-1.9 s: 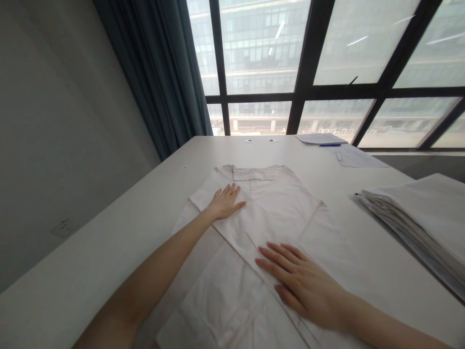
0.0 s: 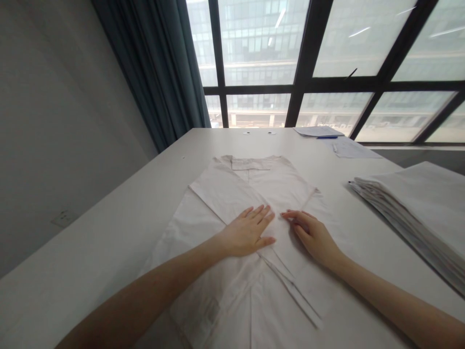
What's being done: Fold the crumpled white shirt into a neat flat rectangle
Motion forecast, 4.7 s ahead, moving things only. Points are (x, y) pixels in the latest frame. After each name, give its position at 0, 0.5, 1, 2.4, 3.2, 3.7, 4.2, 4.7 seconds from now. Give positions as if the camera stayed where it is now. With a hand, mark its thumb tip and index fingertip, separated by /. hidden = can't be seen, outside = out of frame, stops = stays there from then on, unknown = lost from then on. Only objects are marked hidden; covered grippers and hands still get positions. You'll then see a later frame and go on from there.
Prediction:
left hand: (274, 238)/(273, 214) (258, 220)/(262, 205) (241, 204)/(242, 190) (243, 185)/(237, 174) (227, 167)/(219, 160) (224, 165)/(217, 159) (230, 184)/(228, 175) (208, 185)/(202, 176)
right hand: (296, 225)/(282, 218) (288, 239)/(271, 228) (277, 271)/(257, 245) unknown

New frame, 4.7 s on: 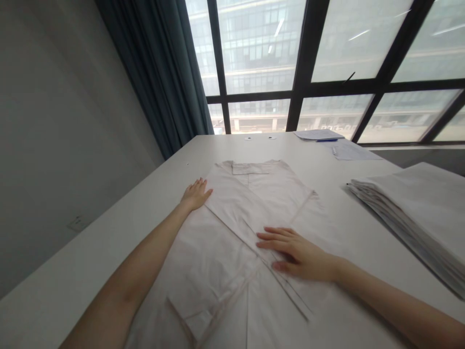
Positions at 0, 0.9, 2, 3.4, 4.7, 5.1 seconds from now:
left hand: (210, 189)/(204, 181) (234, 226)/(235, 209) (230, 229)/(233, 224) (229, 225)/(235, 217) (230, 225)/(238, 219) (230, 224)/(237, 213)
right hand: (273, 267)/(257, 246) (273, 268)/(256, 249) (302, 246)/(290, 232) (300, 257)/(284, 248) (293, 295)/(272, 284) (292, 292)/(270, 277)

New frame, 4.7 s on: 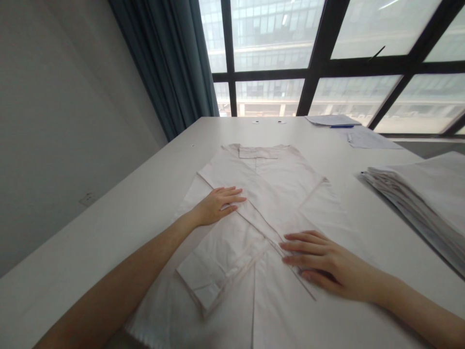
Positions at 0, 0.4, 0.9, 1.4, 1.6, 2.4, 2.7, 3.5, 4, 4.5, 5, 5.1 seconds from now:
left hand: (238, 206)/(246, 201) (238, 205)/(245, 195) (237, 206)/(241, 192) (227, 196)/(228, 183) (219, 191)/(217, 179) (256, 196)/(258, 180) unknown
right hand: (304, 275)/(282, 263) (303, 273)/(280, 257) (299, 266)/(280, 241) (300, 256)/(283, 233) stops

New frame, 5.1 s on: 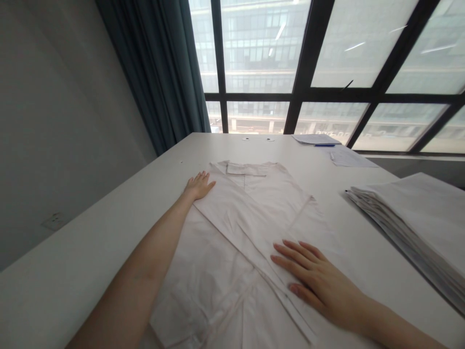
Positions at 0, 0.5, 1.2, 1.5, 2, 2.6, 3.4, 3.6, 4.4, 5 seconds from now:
white shirt: (246, 235) (246, 235) (246, 235) (246, 235) (246, 235) (250, 234) (254, 228) (256, 264) (254, 252) (255, 253)
left hand: (214, 181)/(209, 174) (198, 197)/(195, 186) (198, 211)/(197, 196) (200, 211)/(199, 196) (197, 205)/(198, 195) (207, 172)/(203, 170) unknown
right hand: (290, 288)/(272, 260) (291, 291)/(272, 263) (292, 292)/(273, 263) (291, 288)/(273, 265) (304, 250)/(293, 248) (291, 175)/(294, 173) (329, 190)/(329, 185) (356, 266)/(350, 265) (328, 243)/(322, 238) (349, 283)/(333, 261)

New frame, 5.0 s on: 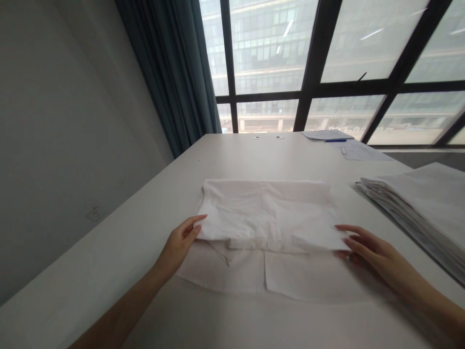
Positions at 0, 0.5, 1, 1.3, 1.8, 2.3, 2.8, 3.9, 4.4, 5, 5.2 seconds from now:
left hand: (203, 225)/(206, 217) (199, 228)/(203, 223) (205, 233)/(210, 232) (229, 264)/(244, 256) (235, 263)/(248, 254) (234, 260)/(247, 251) (234, 259)/(246, 250) (232, 259)/(243, 257) (226, 257)/(232, 256) (204, 237)/(197, 246) (205, 241)/(199, 250)

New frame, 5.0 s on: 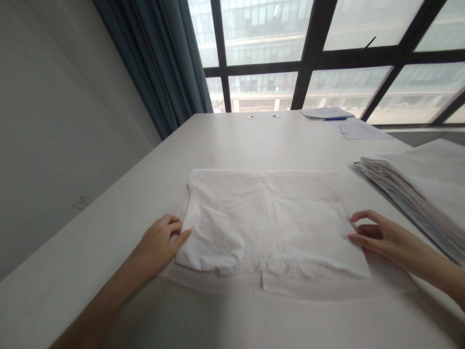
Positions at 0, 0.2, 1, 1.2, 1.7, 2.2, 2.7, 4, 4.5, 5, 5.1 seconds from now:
left hand: (191, 229)/(184, 239) (191, 234)/(186, 242) (218, 273)/(210, 256) (233, 278)/(225, 273) (230, 286)/(234, 276) (228, 270)/(231, 278) (230, 271)/(235, 276) (243, 283)/(252, 278) (232, 301)/(252, 280) (187, 217)/(188, 208) (188, 218)/(188, 208)
right hand: (347, 232)/(349, 228) (355, 237)/(358, 230) (327, 279)/(314, 261) (318, 277)/(307, 263) (322, 272)/(317, 275) (334, 272)/(330, 280) (330, 265)/(320, 270) (286, 265)/(282, 268) (316, 283)/(316, 291) (354, 223)/(351, 215) (351, 226)/(347, 214)

